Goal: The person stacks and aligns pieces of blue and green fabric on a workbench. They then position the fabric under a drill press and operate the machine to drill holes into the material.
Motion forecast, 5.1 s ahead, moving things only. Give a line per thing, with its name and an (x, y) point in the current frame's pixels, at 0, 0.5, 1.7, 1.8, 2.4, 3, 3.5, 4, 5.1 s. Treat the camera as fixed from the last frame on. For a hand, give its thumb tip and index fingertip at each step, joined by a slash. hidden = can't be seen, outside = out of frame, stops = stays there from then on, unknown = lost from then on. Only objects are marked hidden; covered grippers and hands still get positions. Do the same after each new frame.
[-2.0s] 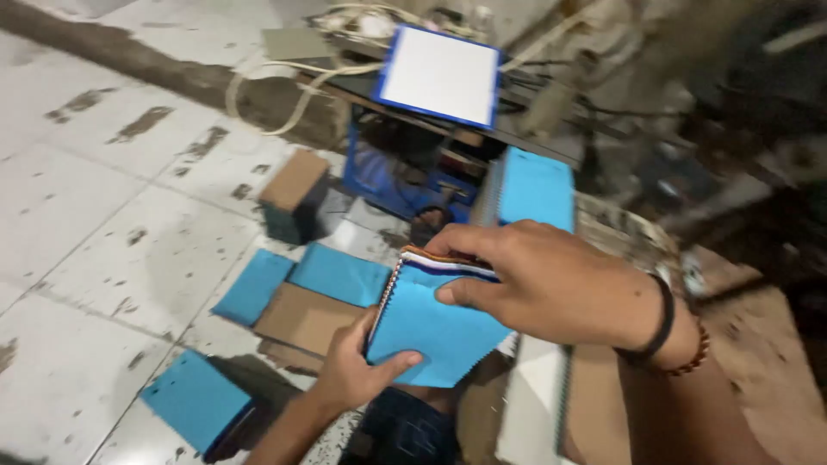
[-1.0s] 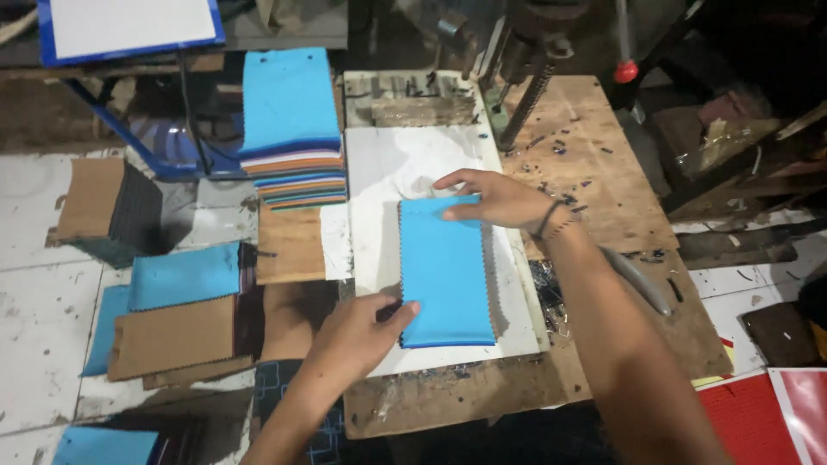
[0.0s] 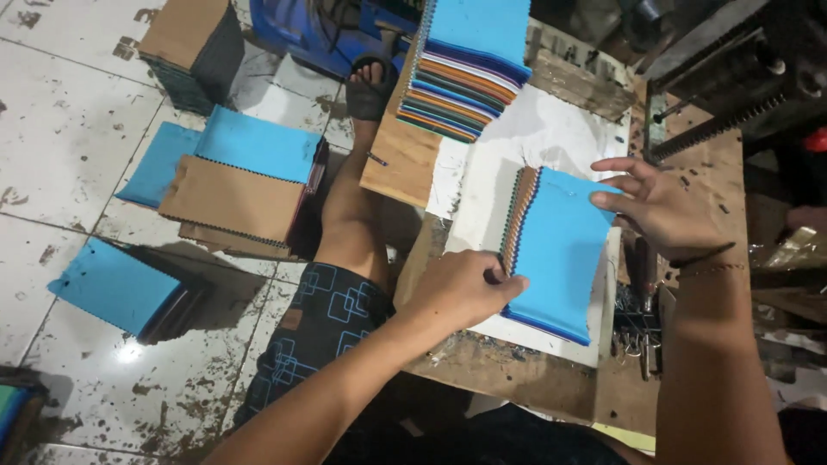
blue-topped fabric swatch bundle: (556, 252) (552, 251) (590, 248) (595, 251) (614, 259) (594, 253) (587, 250) stops
left hand: (527, 282)/(498, 298) (524, 285)/(497, 293) (555, 247)/(517, 212) (578, 251)/(525, 215) (640, 202)/(560, 175) (646, 200)/(561, 175) (526, 331)/(536, 302) (532, 331)/(526, 269) (517, 326)/(513, 290)
right hand: (594, 197)/(594, 171) (592, 200)/(593, 174) (684, 252)/(646, 214) (683, 276)/(652, 230) (682, 236)/(659, 200) (609, 225)/(638, 195) (600, 346)/(607, 321) (602, 345)/(608, 308) (576, 338)/(589, 303)

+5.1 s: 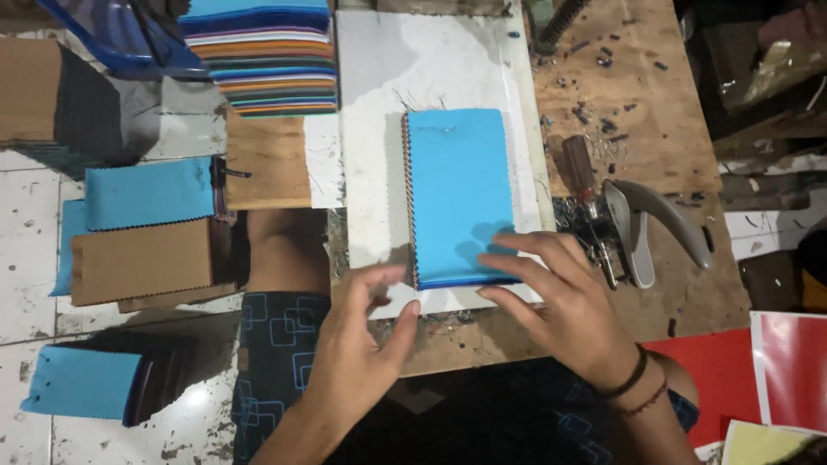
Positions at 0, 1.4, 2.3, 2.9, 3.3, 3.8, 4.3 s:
left hand: (415, 310)/(401, 271) (435, 316)/(435, 288) (415, 313)/(412, 285) (411, 256)/(428, 302) (431, 276)/(431, 304) (455, 335)/(423, 286) (454, 339)/(421, 287)
right hand: (484, 297)/(481, 257) (480, 226)/(466, 187) (456, 278)/(457, 248) (460, 285)/(463, 252) (605, 244)/(638, 245) (509, 350)/(507, 373) (492, 335)/(461, 363)

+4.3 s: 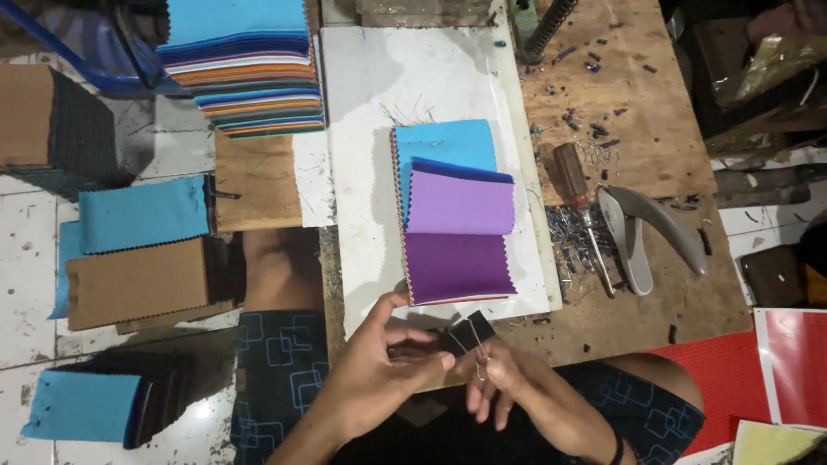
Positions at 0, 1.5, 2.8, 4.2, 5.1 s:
blue-topped fabric swatch bundle: (454, 212) (464, 212) (460, 214) (425, 224) (409, 224)
black binder clip: (472, 335) (468, 304) hidden hidden hidden
gray plier-style stapler: (641, 229) (641, 229) (628, 209) (397, 210) (395, 206)
left hand: (452, 359)/(417, 305) (433, 290)/(412, 327) (469, 241)/(460, 212) (357, 203)/(361, 191) (355, 201)/(356, 197)
right hand: (490, 354)/(460, 381) (484, 322)/(467, 364) (626, 217)/(638, 200) (416, 235)/(398, 191) (417, 228)/(410, 192)

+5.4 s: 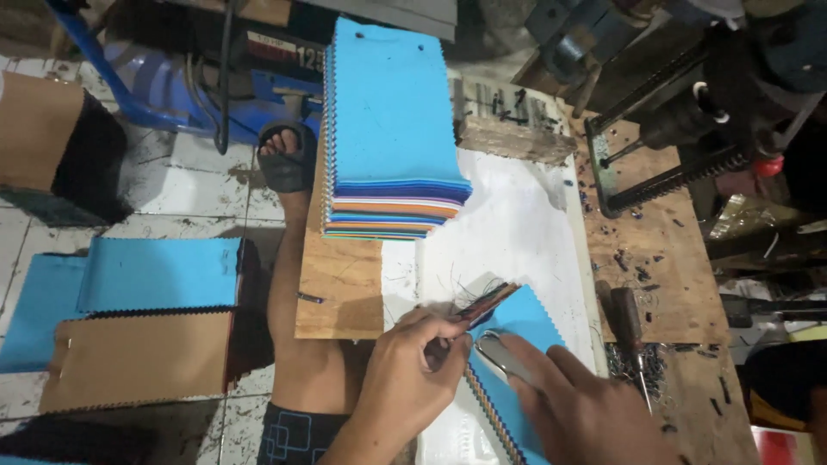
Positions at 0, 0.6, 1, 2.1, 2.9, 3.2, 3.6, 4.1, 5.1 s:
blue-topped fabric swatch bundle: (517, 368) (531, 370) (536, 364) (552, 407) (534, 382) (531, 353) (541, 356) (529, 358) (529, 376)
black binder clip: hidden hidden hidden outside outside (511, 460) (520, 463) (461, 434) (452, 448)
black binder clip: hidden hidden hidden hidden hidden (574, 386) (579, 265) (584, 283) (589, 298)
gray plier-style stapler: (508, 358) (524, 361) (523, 361) (719, 418) (806, 457) stops
left hand: (465, 338)/(466, 336) (468, 339)/(471, 338) (467, 341)/(470, 336) (468, 360)/(448, 318) (561, 399)/(460, 338) (554, 356)/(485, 277) (487, 458)/(484, 411) (450, 413)/(463, 370) (484, 402)/(453, 391)
right hand: (522, 390)/(510, 338) (515, 385)/(497, 333) (516, 386)/(497, 340) (707, 400)/(689, 357) (588, 395)/(565, 376) (565, 389)/(549, 386) (590, 279)/(572, 251) (592, 300)/(575, 297) (591, 314)/(567, 297)

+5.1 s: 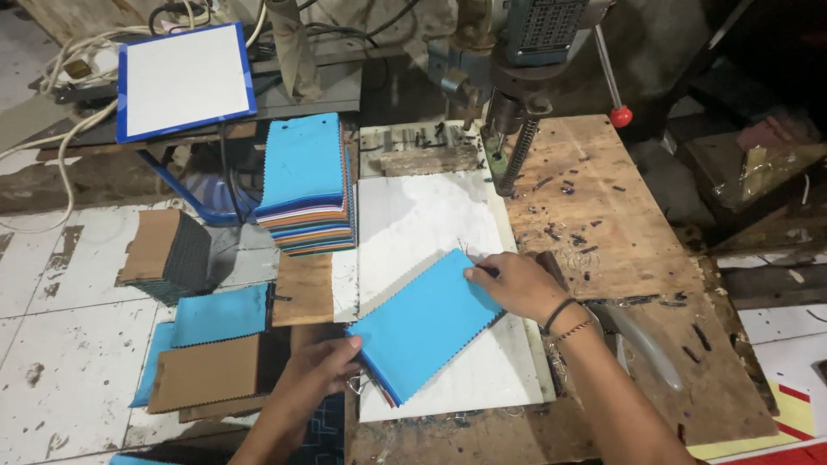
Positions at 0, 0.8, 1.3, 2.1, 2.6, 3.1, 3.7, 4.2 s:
blue-topped fabric swatch bundle: (424, 325) (431, 321) (458, 264) (442, 196) (449, 188) stops
black binder clip: (359, 381) (358, 371) (368, 273) (378, 171) (380, 186) (375, 192) stops
black binder clip: (478, 261) (487, 256) (525, 230) hidden hidden hidden hidden hidden
left hand: (357, 333)/(365, 344) (360, 327)/(340, 326) (402, 261)/(372, 240) (405, 171)/(377, 166) (425, 228)/(414, 200) (414, 231)/(411, 201) stops
right hand: (467, 270)/(473, 267) (466, 265)/(470, 258) (503, 230)/(514, 227) (501, 174)/(506, 177) (512, 175)/(507, 181) stops

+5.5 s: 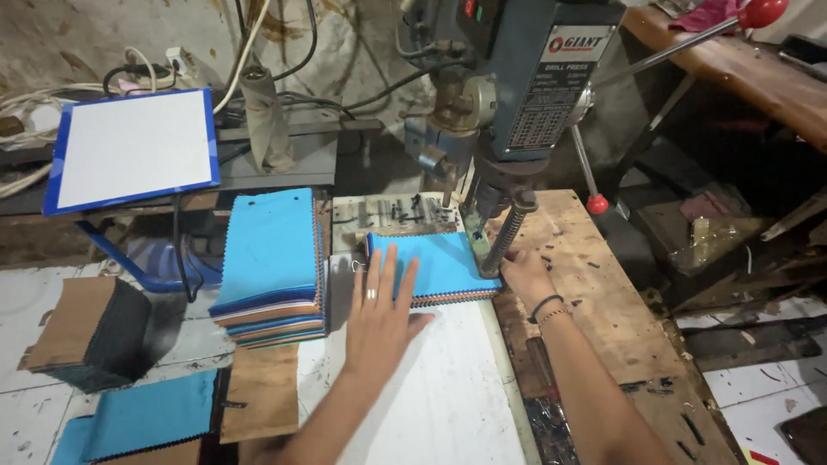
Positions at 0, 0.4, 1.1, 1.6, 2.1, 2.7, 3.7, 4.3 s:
left hand: (431, 315)/(416, 263) (427, 315)/(385, 250) (427, 314)/(388, 249) (424, 313)/(401, 242) (425, 312)/(400, 245) (424, 310)/(398, 245) (426, 313)/(382, 245) (426, 312)/(382, 246)
right hand: (496, 258)/(493, 259) (493, 258)/(489, 259) (506, 259)/(505, 252) (638, 35)/(661, 61) (599, 20)/(578, 57) outside (691, 38)/(732, 106) (640, 94)/(676, 134)

